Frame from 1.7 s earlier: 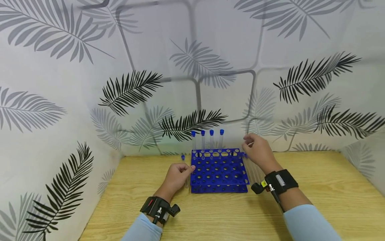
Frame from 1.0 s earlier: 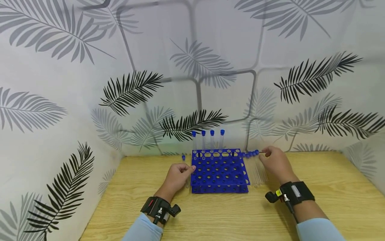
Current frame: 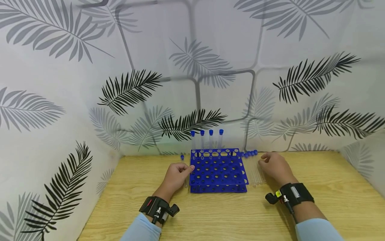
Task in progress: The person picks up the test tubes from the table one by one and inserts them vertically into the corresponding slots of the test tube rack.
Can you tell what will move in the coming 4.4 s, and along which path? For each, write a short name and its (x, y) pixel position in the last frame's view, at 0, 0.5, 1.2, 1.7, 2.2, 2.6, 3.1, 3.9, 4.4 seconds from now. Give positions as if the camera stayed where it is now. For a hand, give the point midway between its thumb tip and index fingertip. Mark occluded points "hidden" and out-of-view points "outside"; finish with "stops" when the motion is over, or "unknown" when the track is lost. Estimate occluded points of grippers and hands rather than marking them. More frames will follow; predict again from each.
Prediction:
clear test tube with blue cap: (260, 167) (262, 167) (264, 167) (264, 166) (265, 165) (266, 162) (267, 155) (269, 150) (268, 149)
right hand: (256, 157) (259, 159) (260, 159) (260, 159) (261, 157) (261, 154) (261, 147) (263, 141) (262, 140)

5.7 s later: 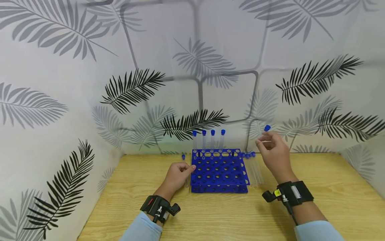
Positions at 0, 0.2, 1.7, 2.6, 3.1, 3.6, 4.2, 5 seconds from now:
clear test tube with blue cap: (260, 144) (253, 142) (230, 147) stops
right hand: (255, 136) (249, 135) (228, 141) (241, 144) (250, 149) (251, 154) (254, 159) (257, 160)

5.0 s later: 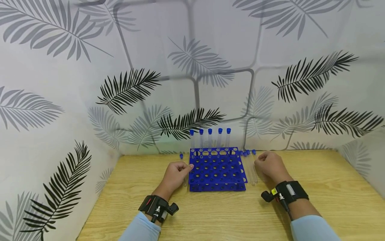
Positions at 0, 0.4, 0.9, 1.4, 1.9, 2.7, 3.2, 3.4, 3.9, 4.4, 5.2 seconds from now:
clear test tube with blue cap: (259, 166) (260, 166) (261, 166) (260, 163) (261, 155) (258, 146) (253, 142) (250, 142) (243, 141) (237, 145) (237, 146)
right hand: (254, 158) (255, 162) (254, 160) (255, 156) (255, 148) (253, 139) (250, 136) (247, 136) (238, 134) (234, 138) (235, 142)

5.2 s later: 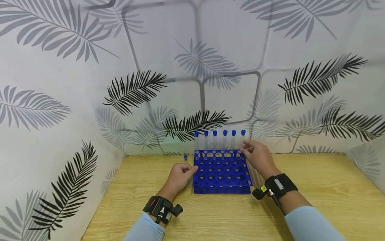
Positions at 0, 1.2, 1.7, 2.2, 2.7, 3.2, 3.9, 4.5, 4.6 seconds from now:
clear test tube with blue cap: (188, 171) (188, 171) (188, 171) (188, 171) (188, 171) (188, 173) (186, 174) (180, 163) (181, 162)
left hand: (197, 167) (197, 168) (197, 168) (190, 160) (188, 157) (188, 162) (187, 166) (186, 154) (186, 152)
right hand: (240, 144) (240, 159) stops

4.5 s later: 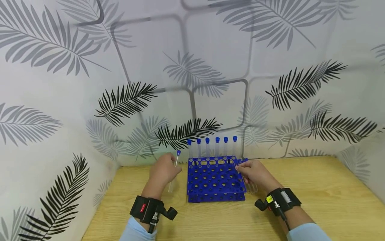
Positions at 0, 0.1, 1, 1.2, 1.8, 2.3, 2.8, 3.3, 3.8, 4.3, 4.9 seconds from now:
clear test tube with blue cap: (174, 171) (174, 170) (187, 159) (189, 161) stops
left hand: (180, 161) (180, 159) (189, 148) (191, 150) (192, 154) (192, 154) (193, 156) (191, 160) (190, 171) stops
right hand: (233, 166) (233, 166) (233, 166) (233, 166) (234, 166) (234, 166) (234, 166) (233, 166) (234, 166) (234, 166) (248, 160)

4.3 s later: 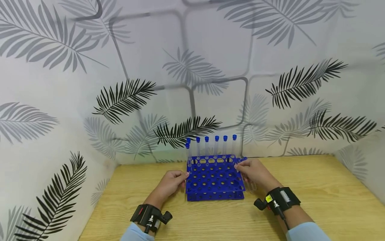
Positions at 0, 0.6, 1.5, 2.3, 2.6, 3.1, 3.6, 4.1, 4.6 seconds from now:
clear test tube with blue cap: hidden (250, 175) (250, 175) (254, 174) (255, 174) (258, 163) (240, 150) (209, 150) (200, 156)
right hand: (233, 164) (247, 158) (248, 165) (252, 169) (250, 167) (251, 154) (236, 144) (208, 145) (199, 150)

